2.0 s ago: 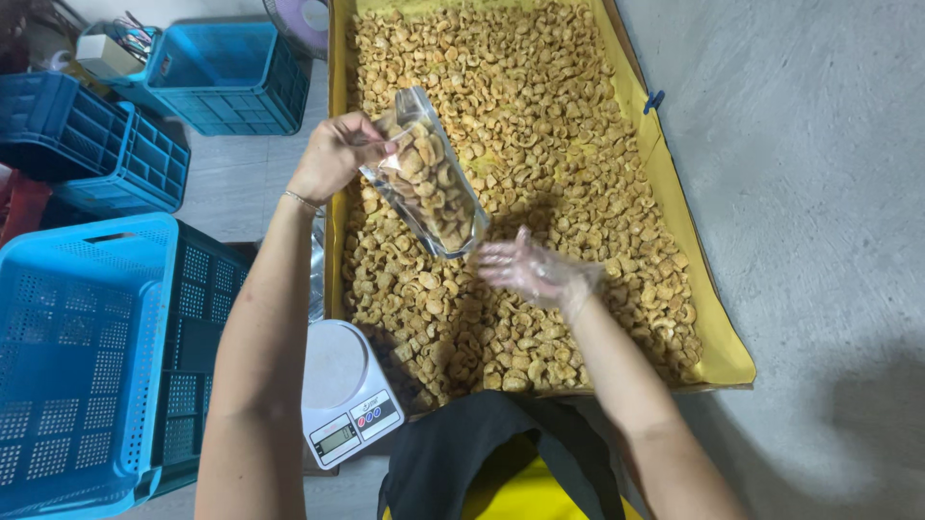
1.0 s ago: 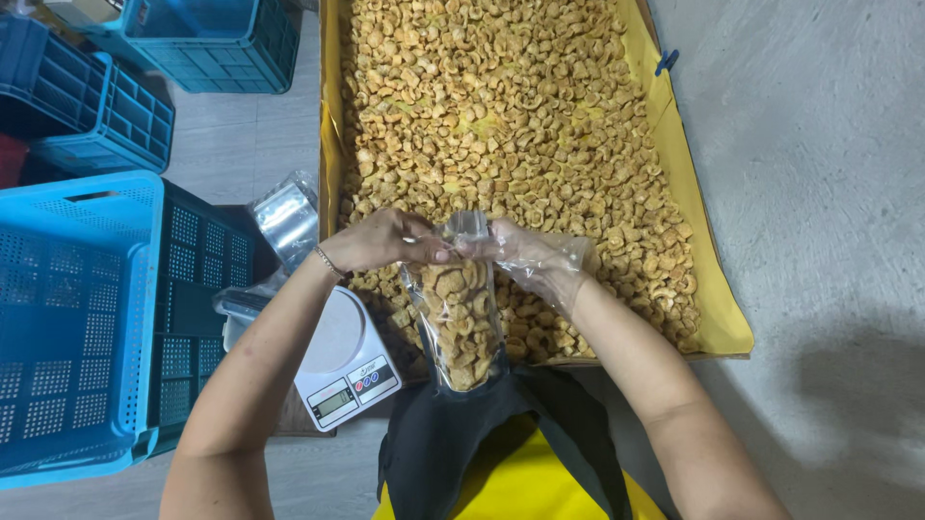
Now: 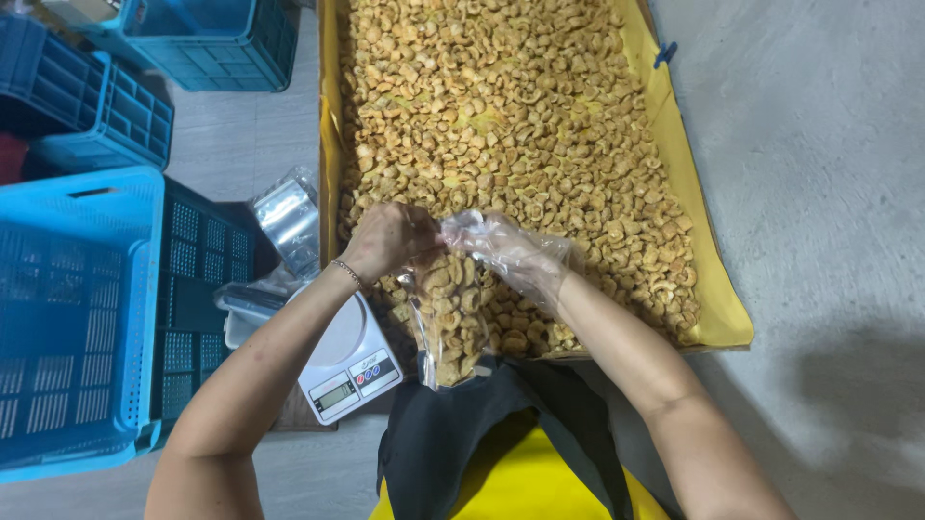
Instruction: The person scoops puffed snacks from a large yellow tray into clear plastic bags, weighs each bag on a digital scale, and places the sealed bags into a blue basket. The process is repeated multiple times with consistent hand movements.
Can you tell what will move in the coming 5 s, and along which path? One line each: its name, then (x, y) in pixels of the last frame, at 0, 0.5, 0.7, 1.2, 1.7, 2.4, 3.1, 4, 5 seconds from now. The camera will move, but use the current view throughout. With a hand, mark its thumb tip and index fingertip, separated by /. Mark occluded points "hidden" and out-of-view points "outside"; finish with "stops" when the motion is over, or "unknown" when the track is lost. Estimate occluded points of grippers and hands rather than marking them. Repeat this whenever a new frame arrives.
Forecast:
clear plastic snack bag: (451, 306) (304, 327) (289, 330) (277, 338) (275, 335) (298, 227) (367, 91) (395, 81) (429, 177)
left hand: (438, 237)/(431, 236) (288, 304)/(280, 292) (269, 326)/(263, 311) (274, 348)/(246, 305) (269, 348)/(239, 311) (227, 208)/(217, 221) (341, 128)/(266, 37) (306, 81)/(243, 19) (408, 149)/(405, 134)
right hand: (464, 223)/(447, 226) (292, 288)/(278, 271) (278, 310)/(259, 283) (274, 284)/(260, 263) (278, 279)/(265, 260) (387, 214)/(381, 221) (453, 156)/(426, 148) (470, 152)/(445, 140) (480, 200)/(462, 188)

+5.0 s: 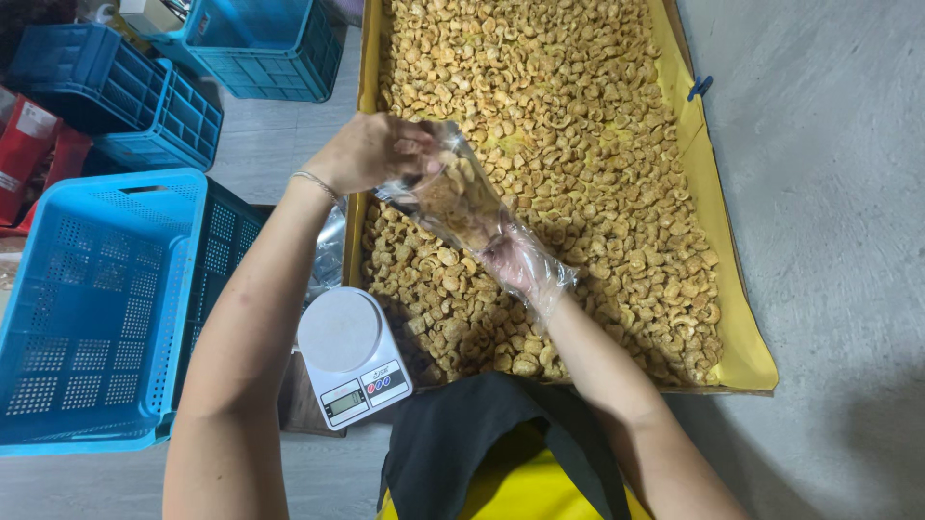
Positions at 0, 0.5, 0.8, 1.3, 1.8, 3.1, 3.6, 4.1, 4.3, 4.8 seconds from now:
clear plastic snack bag: (454, 191) (451, 198) (450, 206) (452, 207) (434, 204) (408, 265) (407, 264) (410, 253) (418, 289) (447, 338)
left hand: (437, 163)/(435, 149) (418, 185)/(432, 163) (425, 192)/(436, 164) (420, 198)/(424, 191) (408, 194)/(400, 197) (402, 253)/(399, 247) (400, 251)/(399, 248) (390, 244)/(380, 250) (383, 256)/(386, 254) (426, 307)/(433, 297)
right hand: (500, 218)/(485, 205) (501, 225)/(484, 215) (501, 230)/(479, 219) (505, 235)/(485, 225) (533, 237)/(528, 235) (405, 221)/(405, 226) (409, 218)/(411, 222) (437, 222)/(431, 188) (443, 261)/(444, 220) (443, 300)/(425, 261)

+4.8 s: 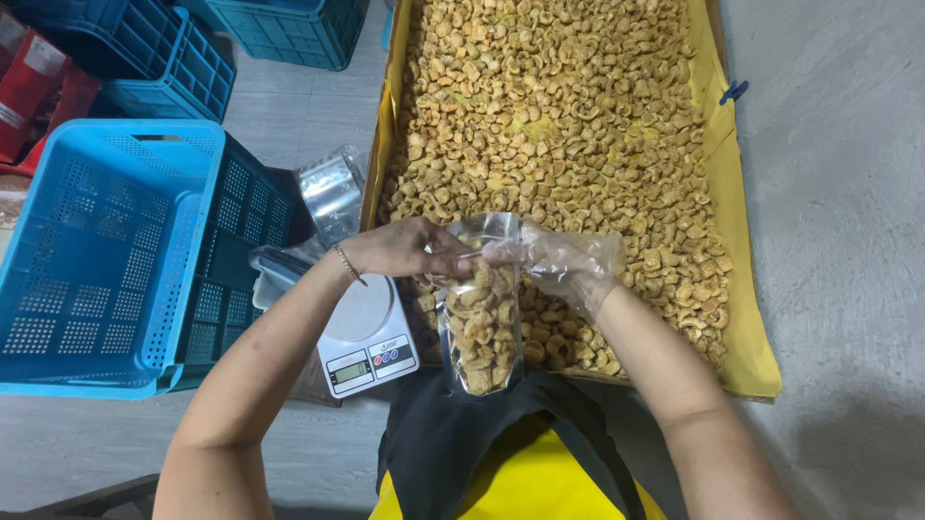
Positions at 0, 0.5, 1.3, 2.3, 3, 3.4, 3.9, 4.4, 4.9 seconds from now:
left hand: (462, 274)/(466, 265) (460, 274)/(455, 264) (472, 254)/(462, 255) (487, 236)/(487, 233) (472, 258)/(467, 248) (482, 246)/(476, 241) (461, 254)/(455, 252) (451, 259)/(439, 256) (427, 245)/(422, 218)
right hand: (485, 266)/(463, 228) (501, 251)/(487, 226) (483, 256)/(484, 240) (504, 243)/(499, 243) (507, 242)/(514, 249) (485, 246)/(477, 237) (491, 242)/(483, 247) (498, 247)/(488, 246) (488, 240)/(482, 244)

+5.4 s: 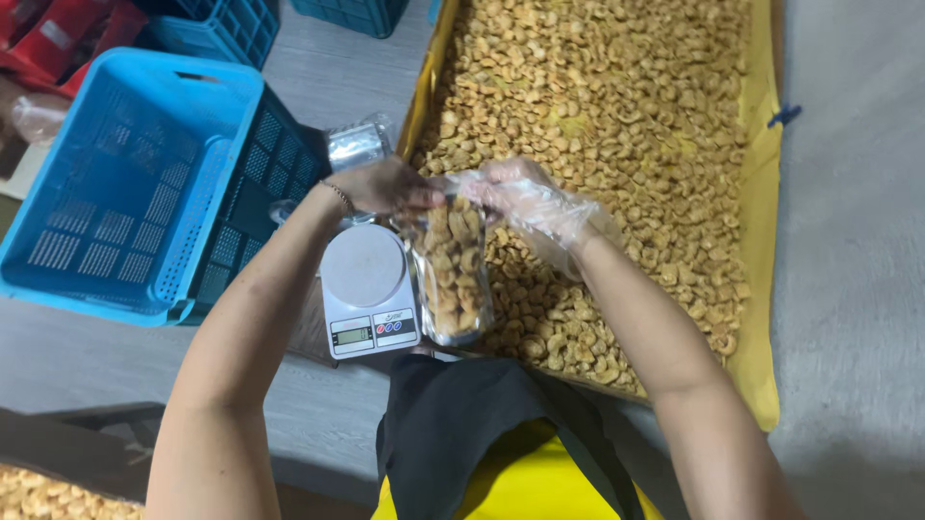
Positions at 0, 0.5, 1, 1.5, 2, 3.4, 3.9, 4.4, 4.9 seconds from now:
clear plastic snack bag: (451, 260) (323, 234) (223, 233) (271, 260) (284, 282) hidden hidden hidden hidden
clear plastic snack bag: hidden hidden hidden hidden hidden (335, 245) (398, 173) (573, 211) (554, 223)
left hand: (442, 203)/(438, 199) (268, 208)/(287, 195) (186, 236)/(193, 200) (270, 254)/(259, 229) (285, 260)/(291, 260) (310, 249)/(310, 256) (430, 194)/(430, 191) (553, 236)/(548, 240) (543, 250)/(551, 241)
right hand: (467, 192)/(466, 192) (296, 174)/(291, 165) (178, 194)/(177, 188) (261, 223)/(250, 226) (280, 244)/(273, 253) (352, 216)/(347, 210) (450, 186)/(448, 173) (566, 235)/(557, 232) (554, 243)/(548, 242)

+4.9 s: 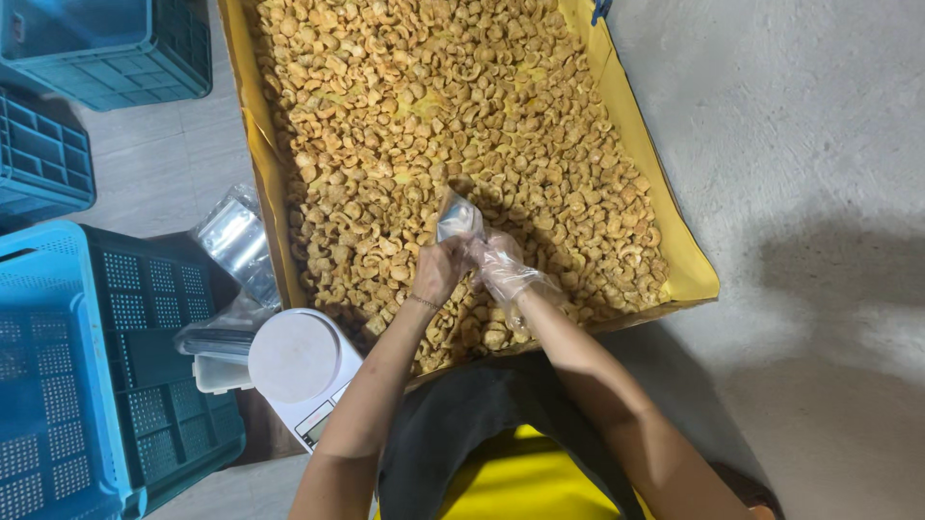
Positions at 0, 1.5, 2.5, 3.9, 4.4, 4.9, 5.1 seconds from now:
clear plastic snack bag: (458, 221) (415, 217) (453, 217) (493, 209) (527, 226) (538, 210) (530, 212)
handful of puffed snacks: hidden hidden hidden (563, 224) (577, 161) (552, 189) hidden
left hand: (464, 251)/(466, 238) (367, 209)/(359, 211) (420, 216)/(424, 206) (485, 227)/(494, 178) (538, 220)/(537, 188) (534, 220)/(531, 176) (526, 216)/(523, 169)
right hand: (469, 240)/(464, 242) (450, 212)/(444, 213) (453, 212)/(443, 194) (590, 255)/(569, 220) (603, 147)/(579, 132) (569, 140)/(568, 127) (603, 138)/(593, 121)

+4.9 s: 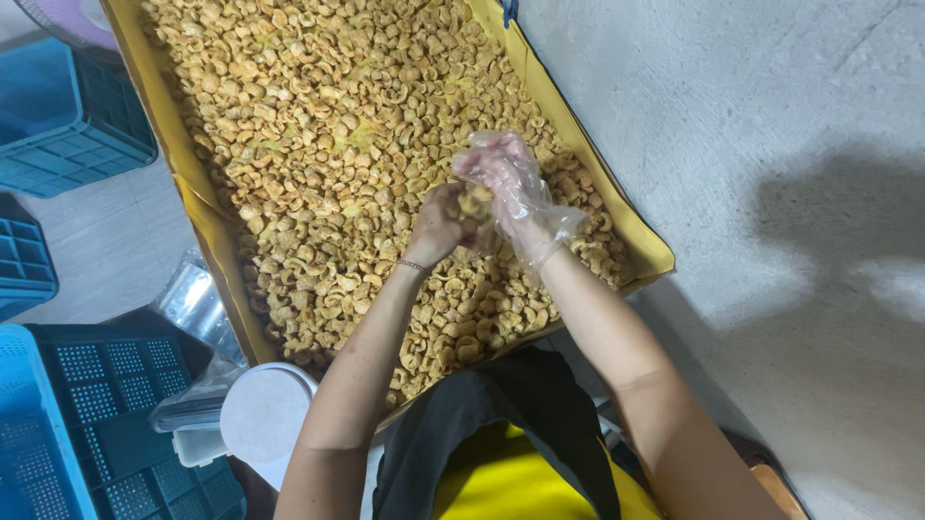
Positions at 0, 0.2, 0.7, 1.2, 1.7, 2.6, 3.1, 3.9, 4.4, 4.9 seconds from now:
clear plastic snack bag: (476, 220) (468, 224) (400, 224) (410, 226) (440, 230) (404, 244) (412, 246) (443, 229) (440, 232) (393, 240)
handful of puffed snacks: hidden hidden hidden (498, 248) (456, 199) hidden hidden hidden hidden hidden
handful of puffed snacks: hidden hidden hidden hidden hidden hidden (484, 304) (444, 198) hidden hidden
left hand: (473, 231)/(463, 188) (463, 228)/(453, 183) (389, 252)/(379, 194) (401, 253)/(393, 191) (447, 240)/(431, 190) (386, 254)/(396, 208) (391, 252)/(391, 209) (436, 245)/(428, 194) (423, 233)/(430, 201) (386, 263)/(388, 227)
right hand: (480, 151)/(477, 138) (512, 142)/(502, 126) (496, 297)/(495, 249) (489, 259)/(490, 235) (471, 159)/(462, 142) (485, 332)/(472, 282) (495, 307)/(480, 297) (453, 173)/(445, 144) (460, 146)/(447, 155) (466, 207)/(466, 189)

